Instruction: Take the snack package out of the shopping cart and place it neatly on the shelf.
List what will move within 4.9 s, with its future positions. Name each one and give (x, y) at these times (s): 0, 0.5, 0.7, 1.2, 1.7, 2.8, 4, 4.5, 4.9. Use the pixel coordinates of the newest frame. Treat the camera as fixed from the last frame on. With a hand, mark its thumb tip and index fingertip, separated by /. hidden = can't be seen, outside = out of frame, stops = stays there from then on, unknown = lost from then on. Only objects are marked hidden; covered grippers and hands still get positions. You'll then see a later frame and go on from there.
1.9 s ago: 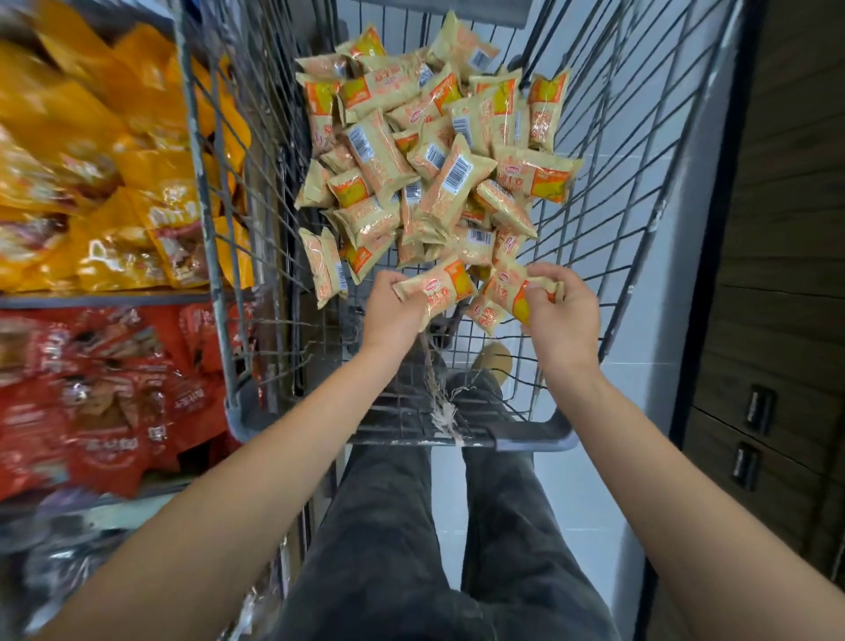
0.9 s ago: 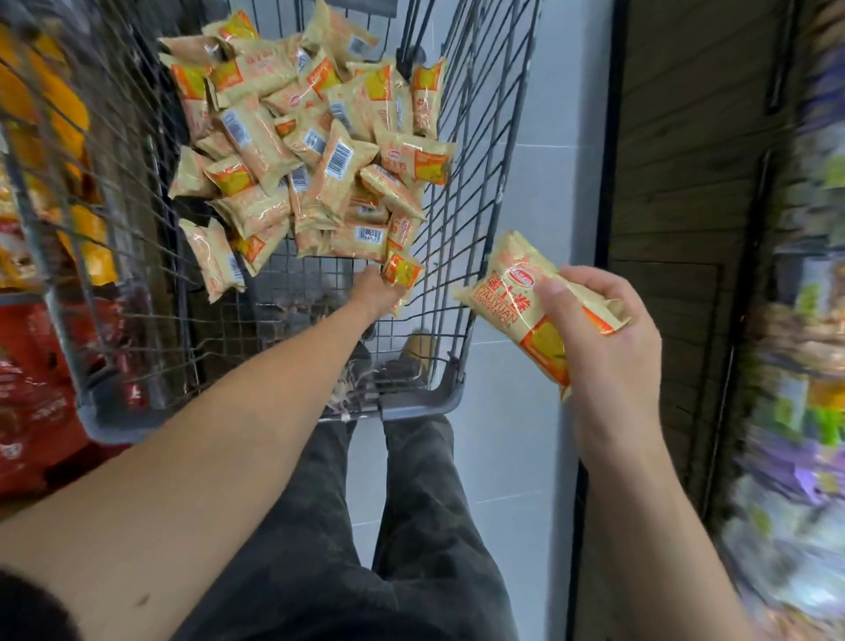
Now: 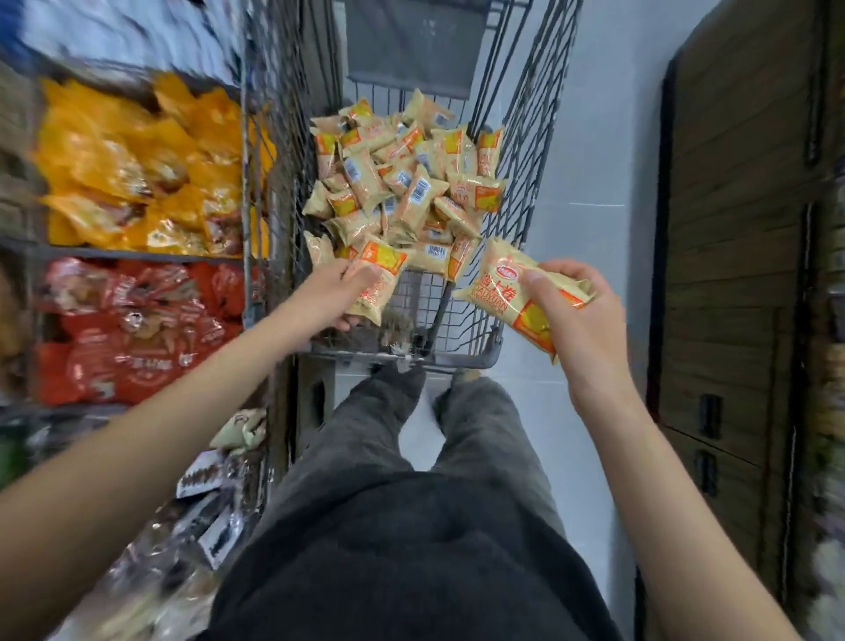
beige and orange snack package: (518, 301) (377, 513) outside outside outside outside hidden outside outside
beige and orange snack package: (544, 278) (376, 527) outside outside hidden hidden hidden outside outside
beige and orange snack package: (374, 278) (228, 596) outside outside hidden outside outside stops
left hand: (376, 261)/(374, 276) (214, 583)/(237, 555) outside outside unknown
right hand: (525, 266)/(537, 263) (358, 447)/(366, 443) outside outside outside outside outside outside unknown

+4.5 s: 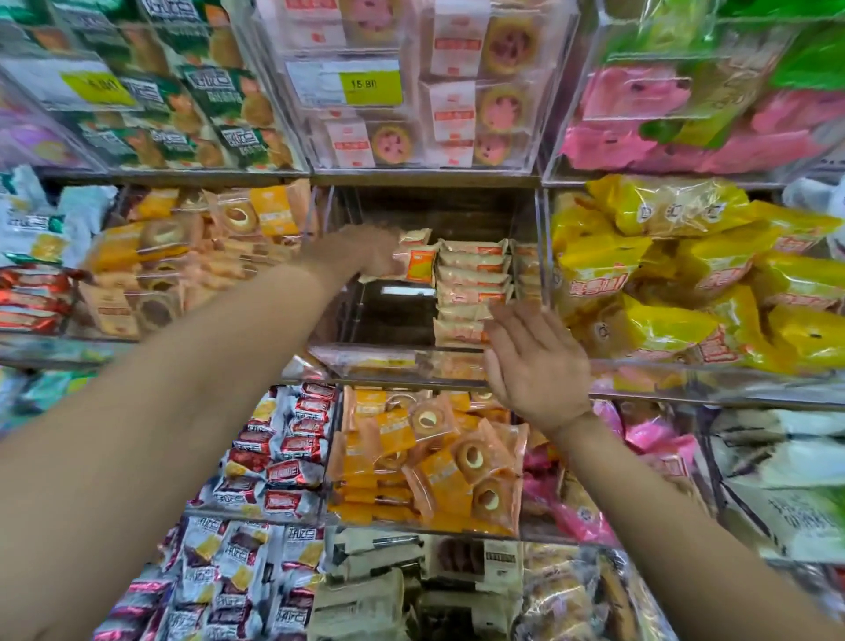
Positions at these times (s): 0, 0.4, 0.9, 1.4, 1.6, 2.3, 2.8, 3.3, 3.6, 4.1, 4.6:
beige and orange snack package: (401, 264) (406, 272) (407, 271) (396, 283) (388, 293) hidden hidden hidden hidden hidden hidden
beige and orange snack package: (409, 238) (415, 248) (415, 245) (383, 257) (383, 257) hidden hidden hidden hidden hidden hidden
left hand: (403, 269)/(394, 245) (398, 275)/(396, 253) (397, 268)/(399, 239) (454, 260)/(451, 263) (411, 357)/(420, 343) outside outside outside outside outside outside

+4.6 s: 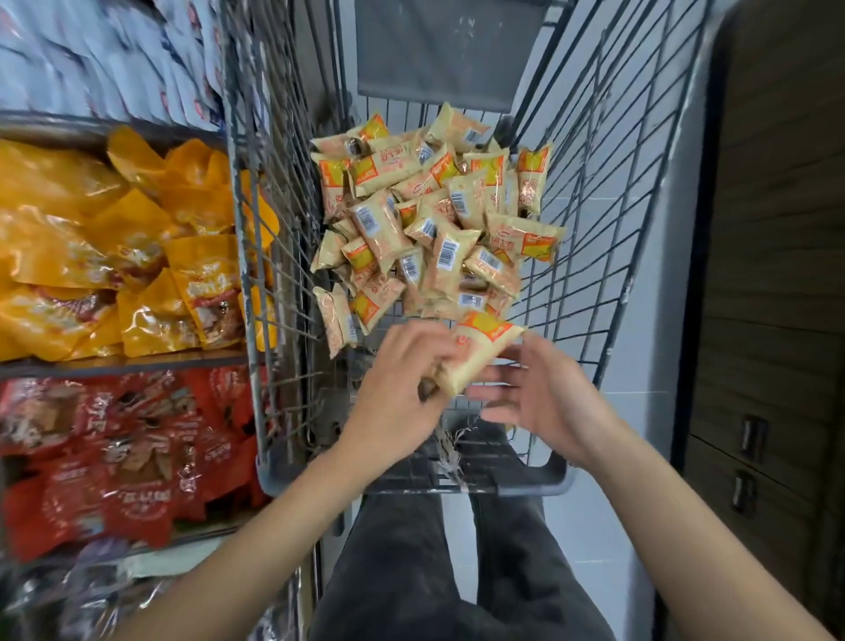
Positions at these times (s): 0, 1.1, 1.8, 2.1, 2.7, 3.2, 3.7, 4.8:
beige and orange snack package: (473, 350) (564, 384) (580, 390) (596, 395) (557, 434) (582, 416) (593, 422) outside
beige and orange snack package: (448, 259) (452, 250) (455, 342) (480, 365) (579, 414) (610, 407) (622, 410) outside
beige and orange snack package: (524, 238) (524, 238) (524, 238) (524, 238) (524, 238) (524, 238) (528, 243) outside
left hand: (455, 380)/(465, 354) (474, 271)/(431, 247) (441, 339)/(465, 320) (455, 323)/(504, 346) (549, 397)/(571, 391) (493, 271)/(497, 244) (519, 254)/(522, 225) outside
right hand: (512, 328)/(475, 348) (578, 385)/(589, 379) (589, 399)/(604, 386) (601, 406)/(621, 379) (578, 425)/(587, 393) (589, 396)/(595, 385) (605, 404)/(610, 391) outside

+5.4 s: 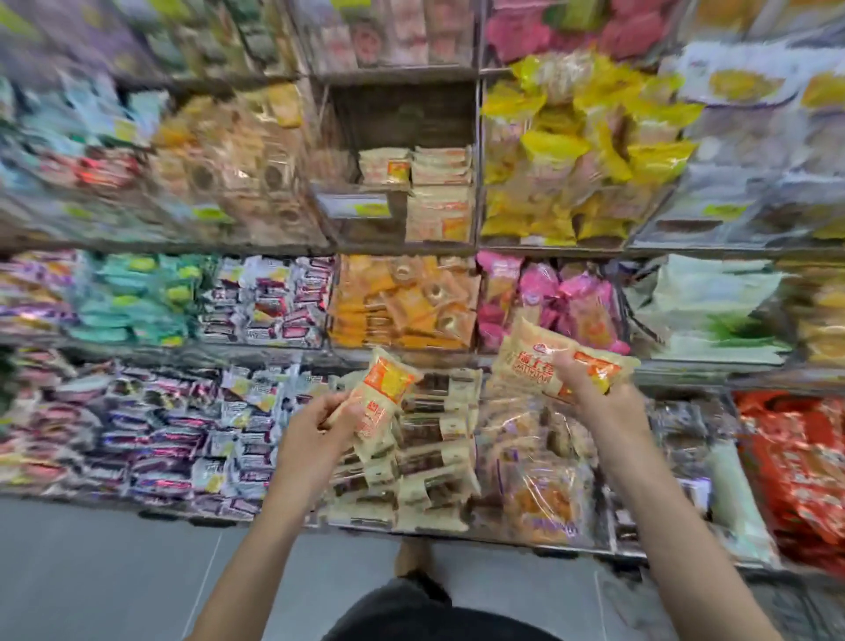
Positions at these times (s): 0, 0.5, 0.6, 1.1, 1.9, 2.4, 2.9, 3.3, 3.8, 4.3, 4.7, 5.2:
beige and orange snack package: (554, 375) (464, 231) (459, 210) (461, 189) (455, 178) (425, 154) (366, 178) (381, 204) (379, 200) (374, 191) (342, 142) hidden
beige and orange snack package: (568, 361) (477, 214) (472, 192) (472, 176) (464, 164) (436, 132) (382, 157) (389, 183) (387, 178) (385, 171) (344, 128) hidden
beige and orange snack package: (379, 398) (347, 114) (368, 134) (388, 178) (368, 134) (368, 134) (368, 134) (368, 134) (368, 134) (368, 134) (368, 134) hidden
left hand: (359, 403)/(364, 401) (335, 126)/(337, 120) (353, 132)/(358, 128) (380, 165)/(380, 164) (410, 94)/(415, 89) (434, 154)/(424, 156) (375, 164)/(378, 149) (379, 195)/(382, 179) (376, 193)/(374, 177) (382, 180)/(377, 176) (387, 192)/(397, 185) (441, 510)/(442, 514)
right hand: (555, 355)/(549, 368) (474, 211)/(481, 225) (470, 188)/(481, 208) (468, 186)/(469, 203) (457, 171)/(462, 189) (436, 142)/(460, 128) (447, 162)/(458, 155) (452, 164)/(460, 165) (451, 163)/(460, 164) (449, 163)/(456, 162) (475, 224)/(480, 202) (571, 619)/(566, 611)

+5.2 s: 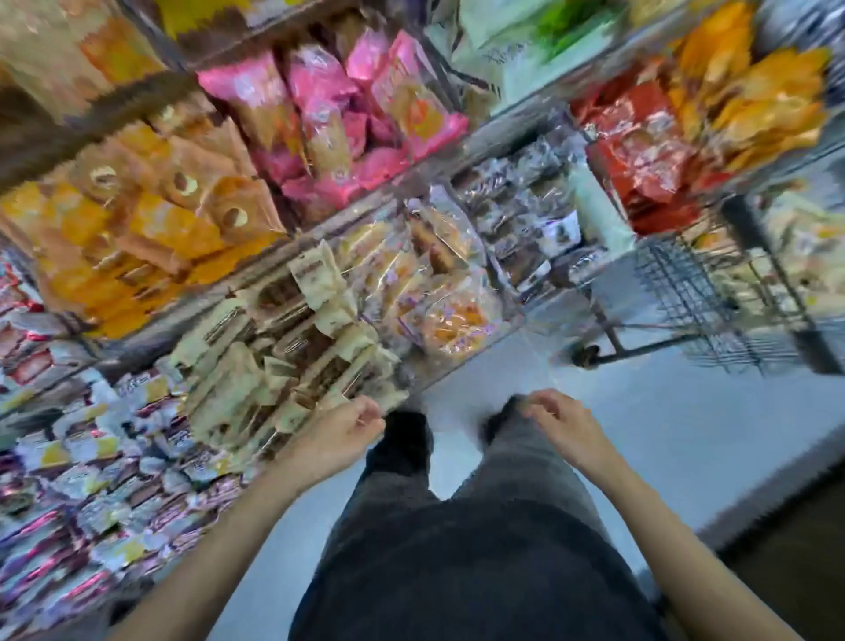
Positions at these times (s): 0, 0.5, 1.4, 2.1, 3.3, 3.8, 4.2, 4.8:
beige and orange snack package: hidden hidden (753, 238) (793, 246) outside outside outside outside
left hand: (382, 418)/(385, 417) (687, 400)/(678, 398) (745, 245)/(737, 231) (793, 255)/(788, 241) outside outside outside (768, 300)/(796, 302)
right hand: (532, 412)/(524, 406) (781, 445)/(757, 435) (833, 305)/(824, 300) (837, 288)/(824, 284) outside outside outside outside

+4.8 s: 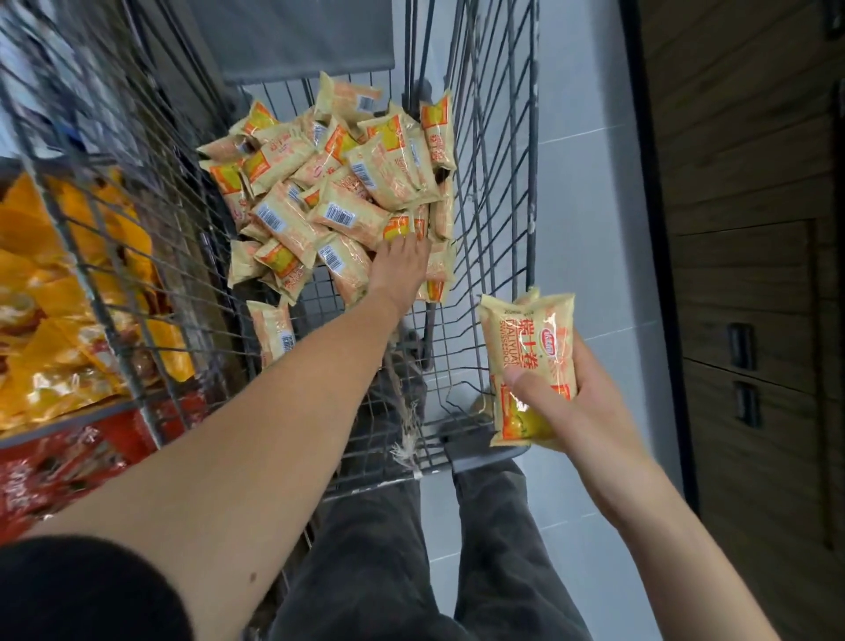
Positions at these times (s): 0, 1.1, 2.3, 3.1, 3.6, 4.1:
beige and orange snack package: (519, 374) outside hidden hidden hidden hidden
beige and orange snack package: (533, 366) outside hidden hidden hidden hidden
beige and orange snack package: (429, 260) outside hidden outside hidden hidden
left hand: (402, 277)/(417, 237) outside outside outside unknown
right hand: (506, 364)/(529, 327) outside unknown

